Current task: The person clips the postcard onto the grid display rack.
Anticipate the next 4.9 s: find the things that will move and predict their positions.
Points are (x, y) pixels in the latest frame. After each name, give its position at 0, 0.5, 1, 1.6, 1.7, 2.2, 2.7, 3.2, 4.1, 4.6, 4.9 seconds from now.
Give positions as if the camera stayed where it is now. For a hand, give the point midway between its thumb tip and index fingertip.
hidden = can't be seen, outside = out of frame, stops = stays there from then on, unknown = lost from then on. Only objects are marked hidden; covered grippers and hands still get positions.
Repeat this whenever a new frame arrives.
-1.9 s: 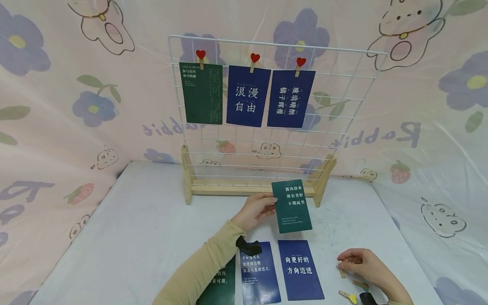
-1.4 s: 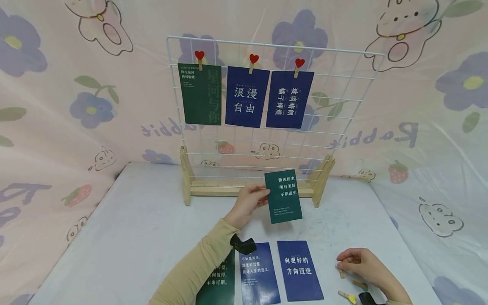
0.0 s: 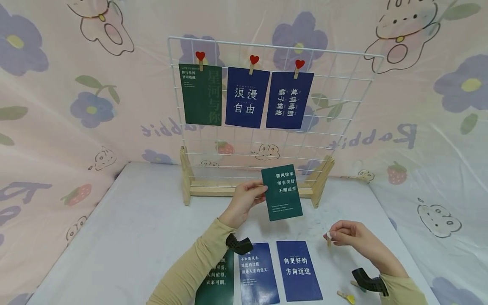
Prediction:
green postcard with three lines of text: (281, 192) (283, 188) (286, 177) (306, 156) (307, 153) (317, 140) (325, 122) (328, 114) (328, 106) stops
wooden clip with pale heart: (328, 239) (329, 225) (331, 204) (333, 174) (333, 171) (336, 143) (342, 121) (349, 98) (352, 74) (354, 68) (349, 70)
left hand: (269, 186) (271, 181) (274, 170) (295, 148) (297, 144) (306, 130) (312, 113) (317, 104) (316, 96) stops
right hand: (334, 235) (332, 219) (334, 202) (337, 172) (337, 166) (343, 137) (350, 115) (359, 91) (361, 66) (363, 59) (357, 60)

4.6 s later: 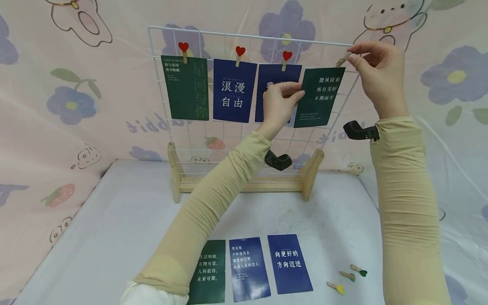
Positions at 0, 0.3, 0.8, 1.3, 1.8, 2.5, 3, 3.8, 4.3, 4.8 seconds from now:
wooden clip with pale heart: (342, 60) (337, 62) (331, 66) stops
left hand: (307, 87) (306, 87) (306, 87) (305, 88) (305, 92) (280, 119) (250, 162) (208, 203) (196, 220) (191, 227)
right hand: (351, 51) (345, 52) (339, 54) (337, 55) (339, 79) (319, 131) (313, 164) (323, 197) (343, 209) (358, 227)

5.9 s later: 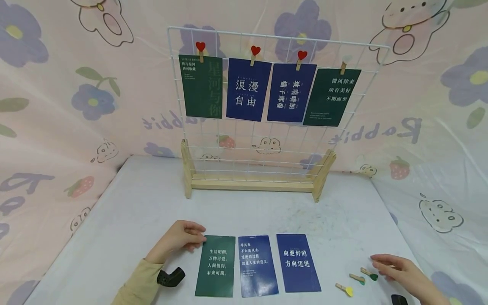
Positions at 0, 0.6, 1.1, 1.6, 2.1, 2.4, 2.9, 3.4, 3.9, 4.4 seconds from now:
green postcard with four lines of text: (216, 265) (216, 265) (217, 264) (217, 257) (217, 253) (218, 251) (221, 243) (224, 236) (226, 227) (227, 215)
wooden clip with dark green heart: (369, 274) (369, 274) (369, 273) (369, 272) (366, 267) (359, 254) (341, 232) (326, 215) (313, 211) (295, 203)
left hand: (206, 237) (207, 241) (205, 240) (204, 233) (203, 230) (204, 228) (205, 221) (206, 215) (205, 208) (207, 198)
right hand: (374, 263) (371, 266) (371, 266) (372, 272) (370, 270) (364, 258) (345, 231) (329, 213) (317, 210) (298, 198)

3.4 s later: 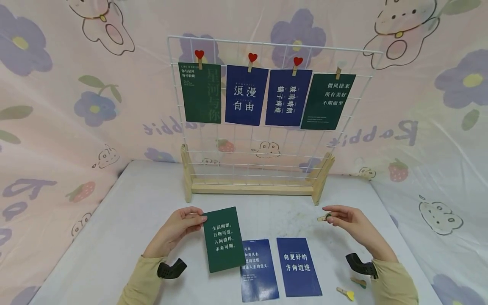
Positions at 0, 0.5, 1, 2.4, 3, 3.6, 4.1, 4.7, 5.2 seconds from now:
green postcard with four lines of text: (223, 239) (225, 230) (226, 218) (223, 182) (223, 167) (225, 162) (225, 160) (225, 157) (224, 156)
wooden clip with dark green heart: (325, 218) (312, 214) (294, 206) (253, 175) (243, 150) (235, 140) (232, 139) (228, 138) (226, 137)
left hand: (206, 219) (205, 211) (206, 201) (207, 167) (210, 151) (213, 144) (213, 142) (212, 139) (212, 137)
right hand: (329, 216) (316, 212) (298, 201) (258, 172) (247, 146) (239, 135) (236, 133) (231, 131) (229, 131)

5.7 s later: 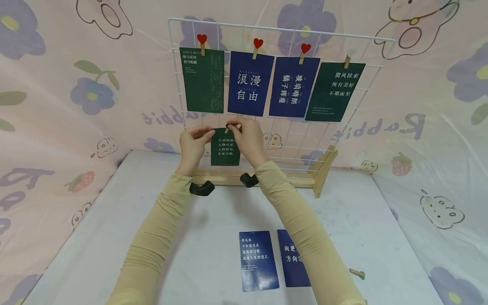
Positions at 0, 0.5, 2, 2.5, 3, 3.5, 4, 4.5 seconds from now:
left hand: (215, 128) (212, 129) (234, 192) (233, 209) (239, 224) (241, 229) (242, 236) (243, 238)
right hand: (229, 123) (232, 123) (307, 200) (336, 222) (355, 240) (364, 249) (367, 253) (366, 253)

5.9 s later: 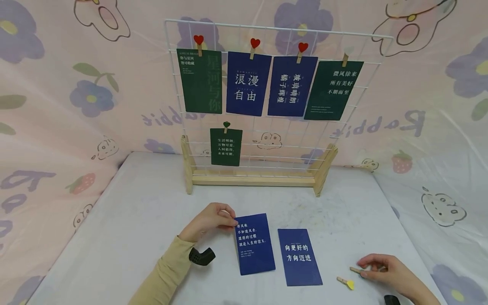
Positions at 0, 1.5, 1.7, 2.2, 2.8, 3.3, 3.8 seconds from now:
blue postcard with small white text: (254, 244) (251, 234) (250, 229) (247, 219) (249, 214) stops
wooden clip with teal heart: (358, 270) (356, 255) (354, 248) (348, 240) (331, 224) (316, 219) (309, 208)
left hand: (237, 223) (234, 214) (234, 211) (231, 202) (232, 197) (233, 197) (237, 191)
right hand: (365, 271) (365, 257) (362, 251) (354, 239) (337, 225) (322, 219) (313, 206)

